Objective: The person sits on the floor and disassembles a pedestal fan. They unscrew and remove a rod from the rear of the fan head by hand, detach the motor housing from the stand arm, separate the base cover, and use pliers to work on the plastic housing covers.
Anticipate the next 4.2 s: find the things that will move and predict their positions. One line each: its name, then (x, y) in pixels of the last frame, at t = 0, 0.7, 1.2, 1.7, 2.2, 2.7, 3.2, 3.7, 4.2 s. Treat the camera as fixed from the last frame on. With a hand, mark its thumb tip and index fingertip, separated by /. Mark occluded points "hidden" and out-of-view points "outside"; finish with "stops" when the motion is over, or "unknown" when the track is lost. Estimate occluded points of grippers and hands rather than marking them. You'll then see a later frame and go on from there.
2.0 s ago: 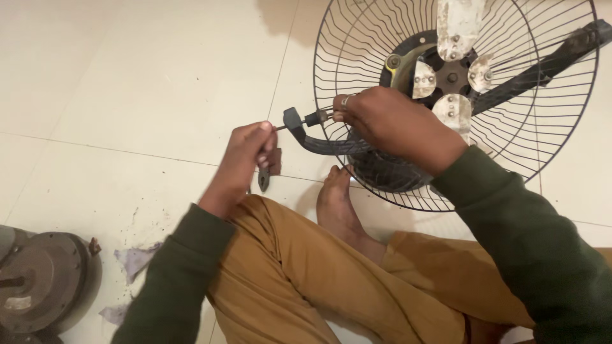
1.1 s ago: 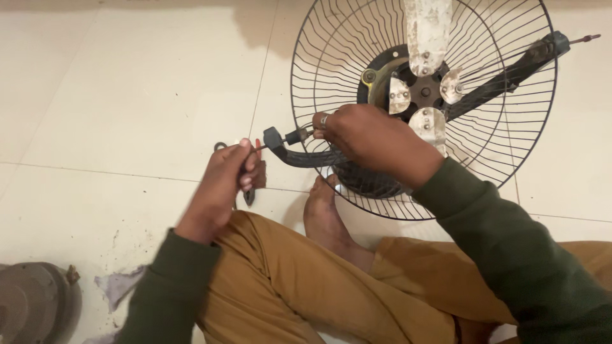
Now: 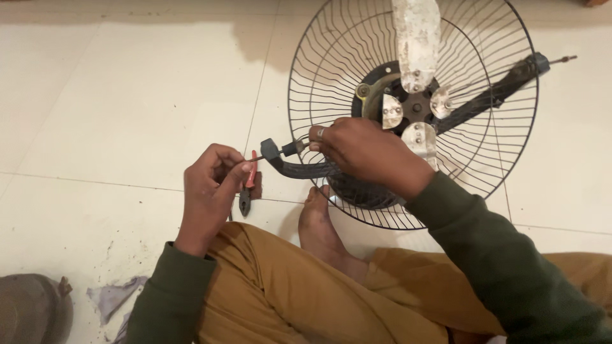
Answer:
fan head with wire guard and blades: (416, 108) (401, 113) (394, 110) (396, 101) (408, 98) (415, 113) (412, 108) stops
long rusty bolt: (279, 153) (265, 155) (267, 148) (274, 144) (305, 112) (342, 74) (384, 30) (449, 267) (314, 249)
left hand: (244, 164)/(242, 170) (228, 160)/(232, 181) (218, 155)/(238, 161) (241, 142)/(232, 136) (284, 99)/(292, 123) (307, 118)/(297, 123) (273, 102)/(282, 120) (219, 162)/(226, 158) (292, 227)/(307, 231)
right hand: (314, 147)/(320, 143) (297, 153)/(303, 147) (295, 152)/(300, 138) (311, 146)/(295, 132) (328, 132)/(330, 133) (380, 120)/(380, 114) (426, 14)/(428, 13) (407, 258)/(411, 248) (364, 286)/(366, 269)

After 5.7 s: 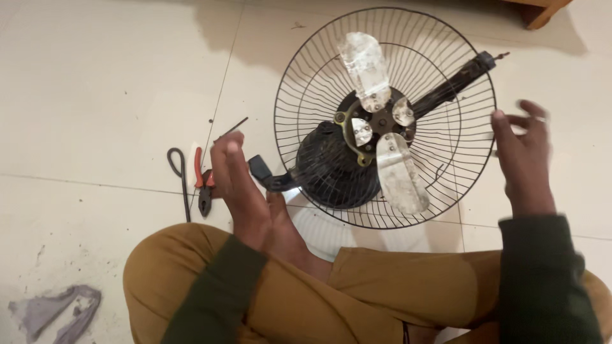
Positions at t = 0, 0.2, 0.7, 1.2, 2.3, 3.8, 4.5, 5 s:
fan head with wire guard and blades: (382, 122) (378, 128) (353, 175) (373, 173) (379, 176) (390, 179) (383, 179) (382, 178)
black fan stand with U-shaped arm: (342, 161) (340, 161) (374, 200) stops
long rusty bolt: (496, 58) (496, 58) (496, 58) (570, 315) (593, 318) (541, 302) (533, 298) (527, 297)
small metal nut: (491, 92) (491, 92) (491, 92) (525, 313) (541, 314) (565, 320) (569, 319) (562, 318)
left hand: (243, 151)/(246, 131) (220, 131)/(254, 127) (362, 181)/(364, 163) (448, 293)/(462, 244) (452, 290)/(464, 247) (456, 291)/(468, 249) (450, 286)/(462, 245) (446, 286)/(457, 246)
right hand: (501, 112)/(515, 98) (479, 154)/(476, 141) (388, 308)/(378, 291) (530, 324)/(512, 305) (506, 313)/(563, 289) (503, 316)/(577, 313) (507, 319)/(602, 334) (494, 319)/(591, 327)

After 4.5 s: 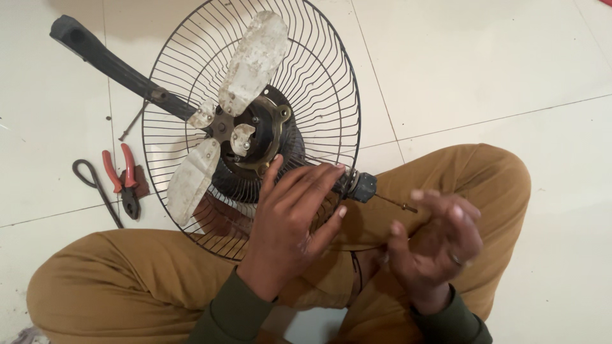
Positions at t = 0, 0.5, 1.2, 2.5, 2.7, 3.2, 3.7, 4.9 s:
fan head with wire guard and blades: (244, 129) (242, 128) (240, 129) (235, 123) stops
long rusty bolt: (381, 197) (377, 197) (373, 197) (366, 188) stops
small metal nut: (404, 205) (401, 206) (399, 207) (391, 199) (390, 198) (390, 199) stops
left hand: (340, 207)/(340, 167) (337, 209)/(336, 169) (335, 208)/(334, 168) (327, 200)/(326, 162) (325, 200)/(324, 162) (325, 198)/(324, 160) stops
right hand: (398, 218)/(452, 207) (386, 222)/(445, 203) (376, 221)/(433, 201) (381, 211)/(410, 208) (376, 204)/(406, 196) (374, 207)/(411, 204) (375, 209)/(414, 198) (384, 203)/(431, 195)

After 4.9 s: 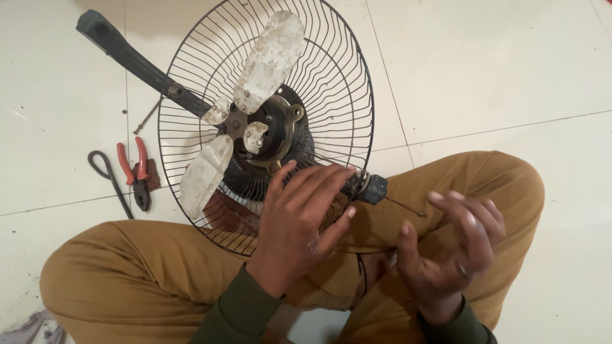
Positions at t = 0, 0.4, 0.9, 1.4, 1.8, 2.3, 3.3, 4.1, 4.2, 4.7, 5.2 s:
right hand: (408, 218)/(462, 214) (407, 218)/(446, 207) (415, 226)/(460, 215) (415, 233)/(451, 207) (402, 223)/(474, 191) (416, 219)/(472, 198) (430, 278)/(486, 220) (458, 267)/(508, 233) (428, 235)/(468, 205) (426, 229)/(456, 201) (445, 273)/(487, 241)

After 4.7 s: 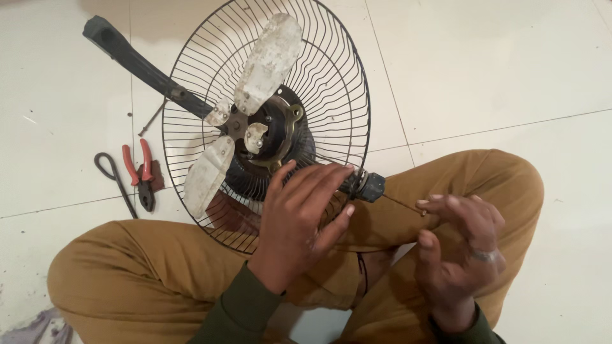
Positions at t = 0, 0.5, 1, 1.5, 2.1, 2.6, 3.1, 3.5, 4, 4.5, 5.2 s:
long rusty bolt: (389, 198) (388, 197) (388, 197) (383, 196) (377, 189) (269, 153) (118, 236) hidden hidden hidden (160, 127)
left hand: (350, 206)/(350, 169) (349, 205)/(349, 168) (348, 204)/(347, 166) (349, 205)/(347, 165) (347, 160)/(347, 161) (255, 126)/(257, 135) (69, 280)/(100, 262) (235, 306)/(258, 321) (235, 280)/(251, 273) (140, 105)/(147, 106) (183, 136)/(180, 123)
right hand: (424, 230)/(453, 203) (442, 274)/(484, 242) (454, 202)/(455, 193) (350, 268)/(348, 259) (397, 230)/(389, 223) (377, 200)/(393, 173) (340, 279)/(341, 276) (270, 322)/(267, 329) (253, 316)/(251, 323) (338, 268)/(338, 252) (337, 268)/(337, 254)

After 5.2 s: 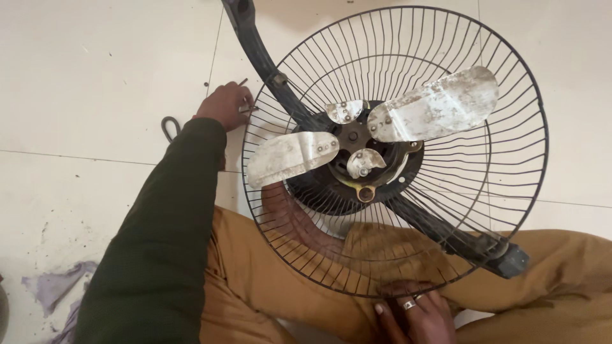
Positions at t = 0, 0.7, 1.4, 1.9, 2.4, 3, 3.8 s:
fan head with wire guard and blades: (372, 143) (372, 143) (370, 143) (389, 133) (408, 137) (414, 138) (403, 148)
black fan stand with U-shaped arm: (339, 175) (339, 175) (339, 175) (350, 164) (360, 163) stops
long rusty bolt: (249, 111) (259, 88) (253, 100) (248, 111) stops
left hand: (253, 118)/(253, 104) (256, 99)/(256, 97) (250, 50)/(277, 63) (259, 146)/(264, 148) (273, 153)/(271, 138) (268, 161)/(263, 132) (229, 136)/(228, 138)
right hand: (382, 305)/(386, 291) (378, 301)/(383, 286) (463, 255)/(563, 235) (519, 164)/(593, 139) (485, 218)/(507, 176) (503, 211)/(489, 169) (506, 218)/(483, 171)

